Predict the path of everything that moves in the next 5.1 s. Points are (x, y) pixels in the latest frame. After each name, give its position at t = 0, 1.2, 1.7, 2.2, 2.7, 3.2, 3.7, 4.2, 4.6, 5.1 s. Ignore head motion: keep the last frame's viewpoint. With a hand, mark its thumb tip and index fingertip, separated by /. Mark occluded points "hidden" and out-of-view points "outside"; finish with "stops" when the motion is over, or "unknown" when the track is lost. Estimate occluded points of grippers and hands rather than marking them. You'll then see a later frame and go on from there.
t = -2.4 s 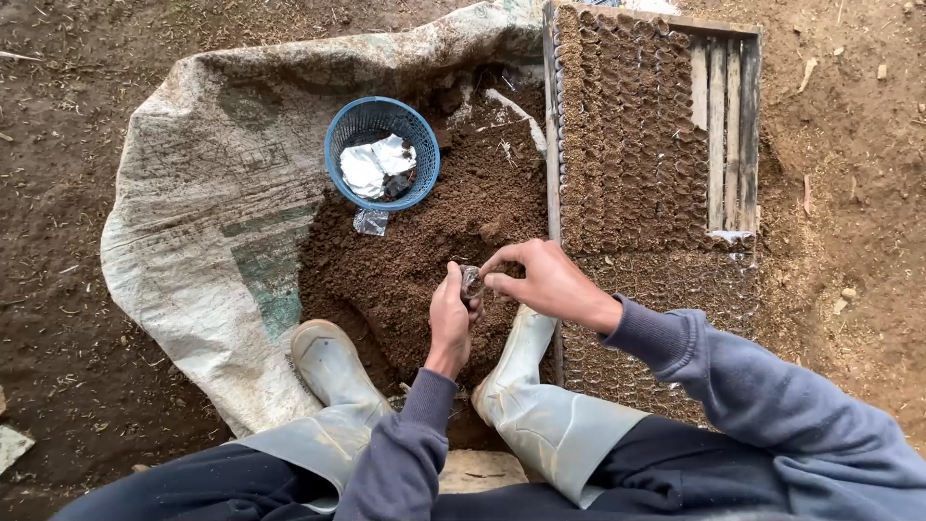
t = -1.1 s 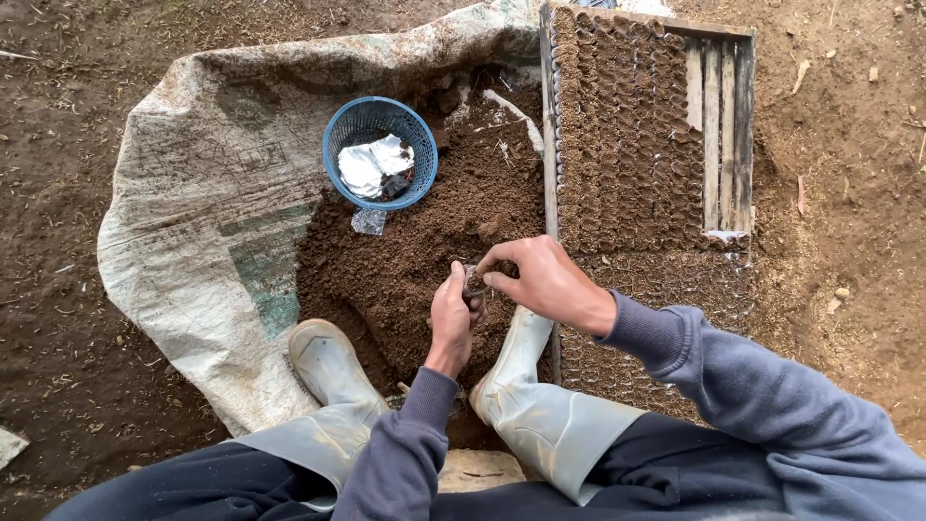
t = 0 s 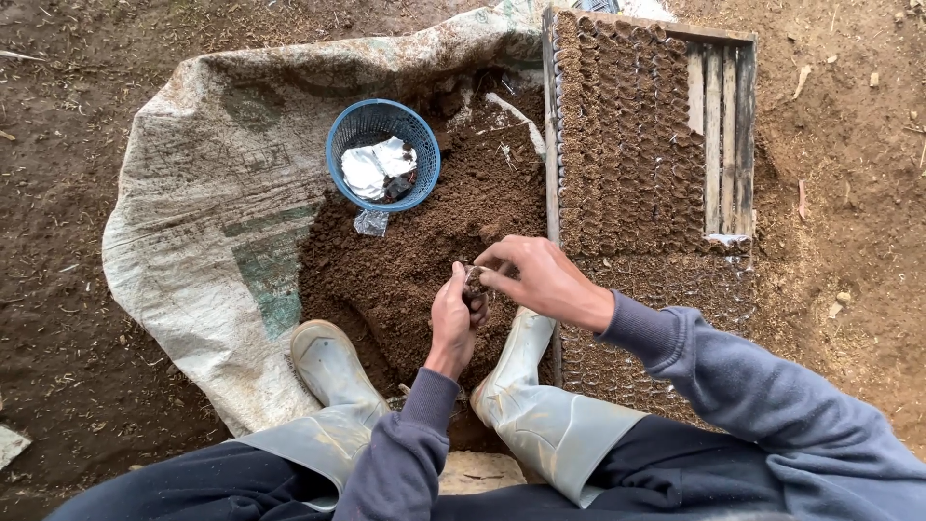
small soil-filled plastic seedling bag: (475, 282) (495, 266) (505, 268) (502, 269) (503, 270) (499, 265) (496, 262) (491, 261) stops
left hand: (453, 263)/(483, 282) (513, 295)/(503, 258) (497, 275)/(506, 251) (499, 277)/(507, 253) (503, 280)/(509, 255) (503, 276)/(504, 254) (494, 276)/(492, 258) stops
right hand: (486, 275)/(483, 269) (525, 270)/(522, 265) (512, 271)/(516, 250) (520, 271)/(514, 258) (523, 266)/(515, 261) (509, 264)/(508, 249) (538, 240)/(520, 242) (509, 268)/(513, 267) (513, 273)/(520, 273) (504, 270)/(508, 264)

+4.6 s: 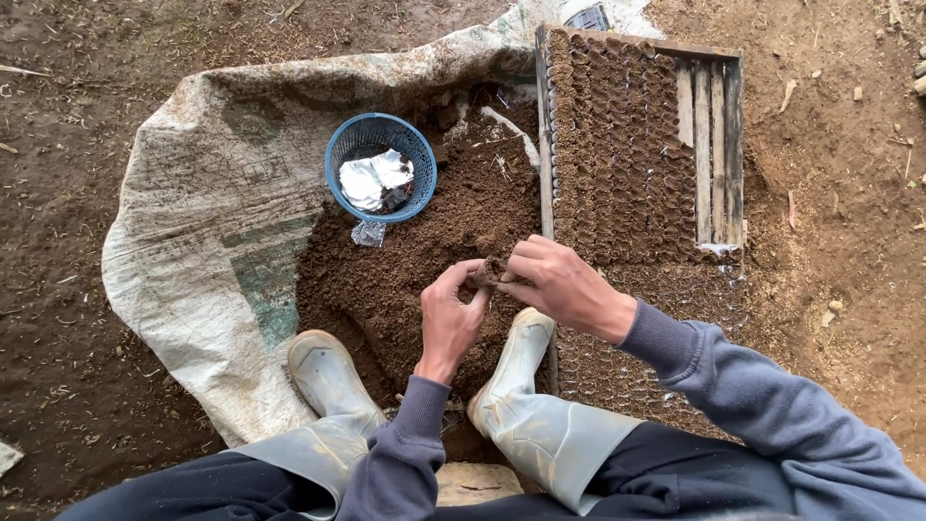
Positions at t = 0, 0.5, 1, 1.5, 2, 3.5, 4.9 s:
small soil-filled plastic seedling bag: (489, 272) (485, 276) (437, 253) (461, 259) (470, 266) (490, 276) (505, 284)
left hand: (490, 285)/(489, 271) (495, 284)/(492, 272) (448, 257)/(439, 243) (473, 266)/(462, 252) (478, 275)/(466, 256) (494, 291)/(497, 269) (508, 290)/(513, 269)
right hand: (509, 283)/(515, 284) (500, 281)/(504, 275) (491, 270)/(488, 267) (480, 339)/(466, 324) (498, 302)/(496, 301) (509, 264)/(501, 260) (517, 284)/(518, 279)

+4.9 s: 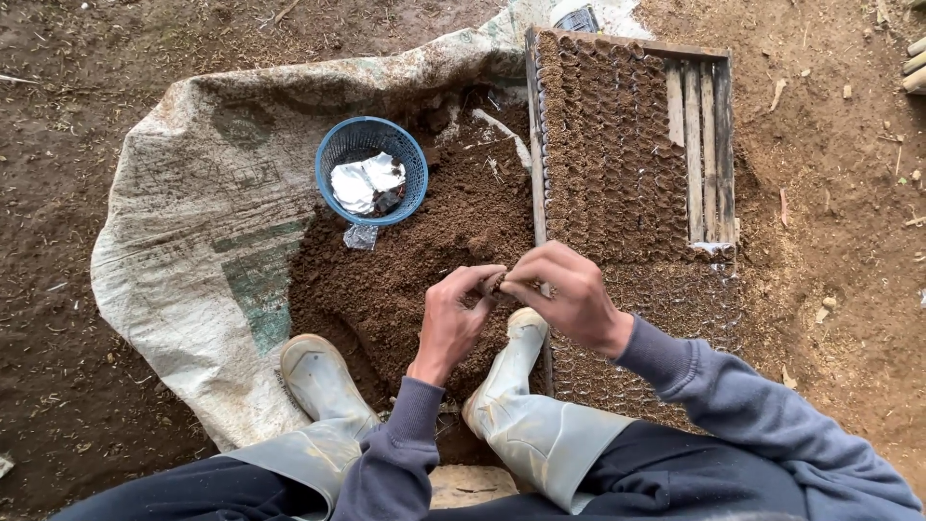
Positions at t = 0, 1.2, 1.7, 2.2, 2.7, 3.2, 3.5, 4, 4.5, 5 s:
small soil-filled plastic seedling bag: (496, 285) (499, 286) (503, 293) (508, 282) (504, 284) (501, 283) (498, 281) (495, 278) (461, 256) (460, 262)
left hand: (500, 291)/(504, 269) (499, 294)/(504, 272) (514, 305)/(514, 277) (510, 293)/(509, 269) (510, 297)/(511, 269) (511, 297)/(514, 265) (504, 290)/(509, 262) (504, 287)/(496, 274) (472, 262)/(455, 248) (472, 269)/(454, 250)
right hand: (509, 285)/(509, 279) (503, 289)/(499, 268) (506, 288)/(504, 283) (523, 268)/(514, 257) (520, 276)/(518, 272) (511, 290)/(509, 290) (507, 287)/(507, 283) (505, 276)/(497, 265) (483, 288)/(476, 292) (479, 352)/(473, 344)

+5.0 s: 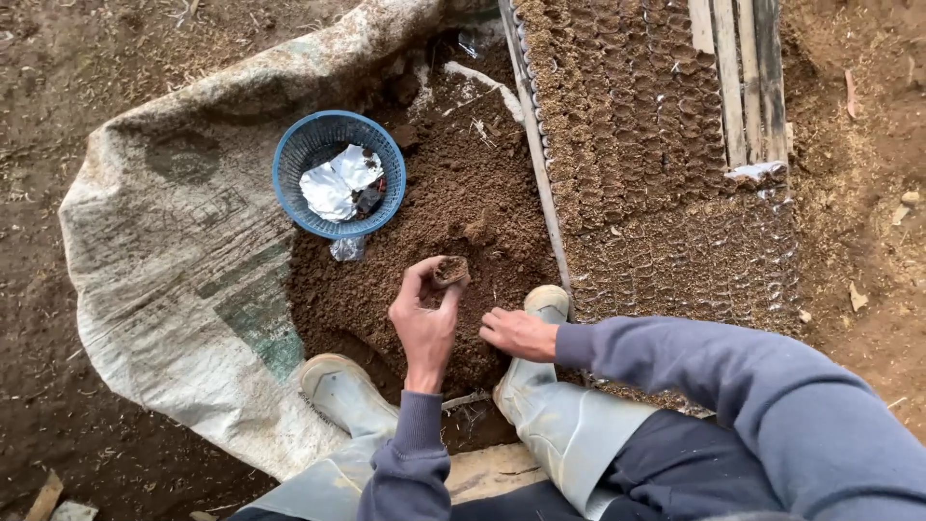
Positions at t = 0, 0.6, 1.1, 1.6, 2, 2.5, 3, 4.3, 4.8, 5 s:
small soil-filled plastic seedling bag: (450, 272) (470, 301) (473, 300) (487, 298) (493, 299) (477, 292) (485, 293) (490, 272) (704, 51) (717, 40)
left hand: (464, 278)/(441, 259) (491, 290)/(481, 275) (487, 302)/(481, 278) (495, 310)/(493, 283) (495, 310)/(495, 284) (488, 303)/(478, 281) (498, 307)/(491, 282) (487, 290)/(481, 264) (484, 273)/(469, 252) (471, 263)/(457, 248)
right hand: (499, 338)/(491, 331) (486, 312)/(473, 304) (500, 301)/(475, 297) (492, 261)/(492, 253) (490, 262)/(485, 259) (490, 286)/(480, 274) (488, 283)/(490, 275) (498, 267)/(483, 260) (703, 48)/(693, 38) (721, 32)/(720, 22)

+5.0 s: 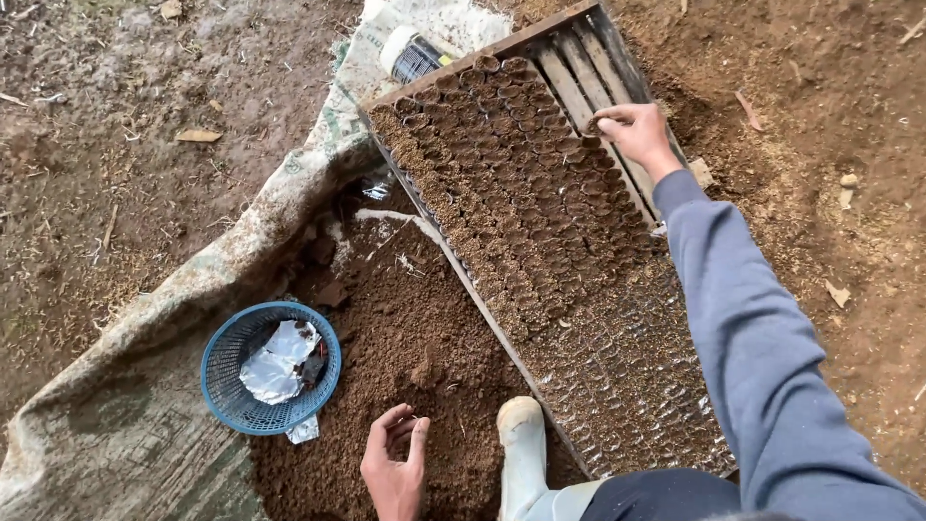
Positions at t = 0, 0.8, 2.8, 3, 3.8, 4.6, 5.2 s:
small empty clear plastic seedling bag: (302, 431) (302, 431) (302, 431) (302, 431) (397, 483) (431, 455) (449, 480)
left hand: (424, 423)/(408, 408) (429, 415)/(416, 401) (323, 453)/(331, 466) (320, 440)/(299, 430) outside outside outside
right hand: (598, 123)/(595, 114) (589, 118)/(574, 119) unknown

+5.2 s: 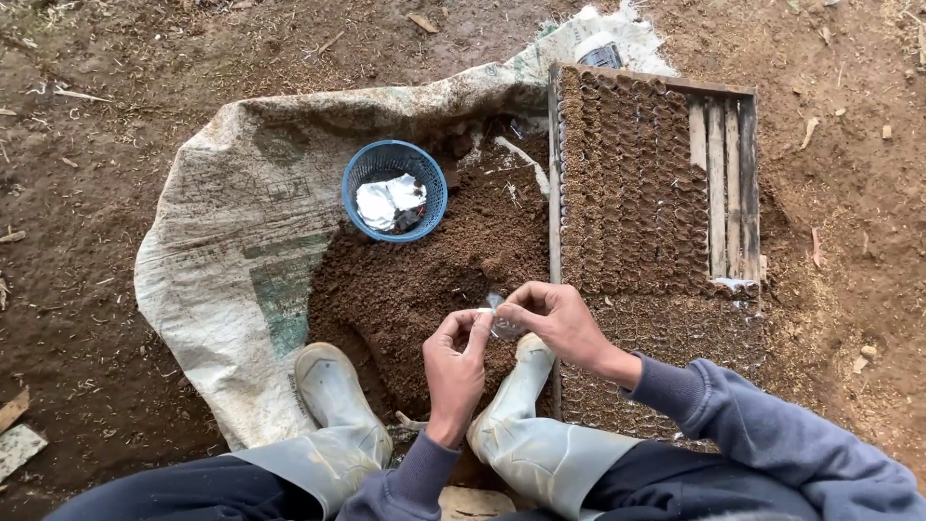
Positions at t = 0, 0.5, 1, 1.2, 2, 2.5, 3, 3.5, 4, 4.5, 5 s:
small empty clear plastic seedling bag: (501, 317) (487, 313) (492, 317) (488, 320) (480, 314) (494, 329) (426, 283) (423, 273) (412, 268) (422, 264) (419, 265)
left hand: (494, 312)/(497, 314) (501, 325)/(491, 323) (485, 324)/(480, 329) (485, 332)/(490, 316) (481, 324)/(478, 309) (495, 341)/(496, 334) (441, 290)/(423, 284) (437, 282)/(419, 273) (427, 276)/(410, 270) stops
right hand: (493, 312)/(496, 314) (500, 317)/(496, 313) (500, 314)/(499, 309) (497, 316)/(495, 311) (490, 333)/(490, 328) (496, 330)/(494, 332) (485, 311)/(482, 311) (479, 292)/(466, 277) (440, 299)/(432, 287) (467, 318)/(469, 299) (473, 285)/(478, 289)

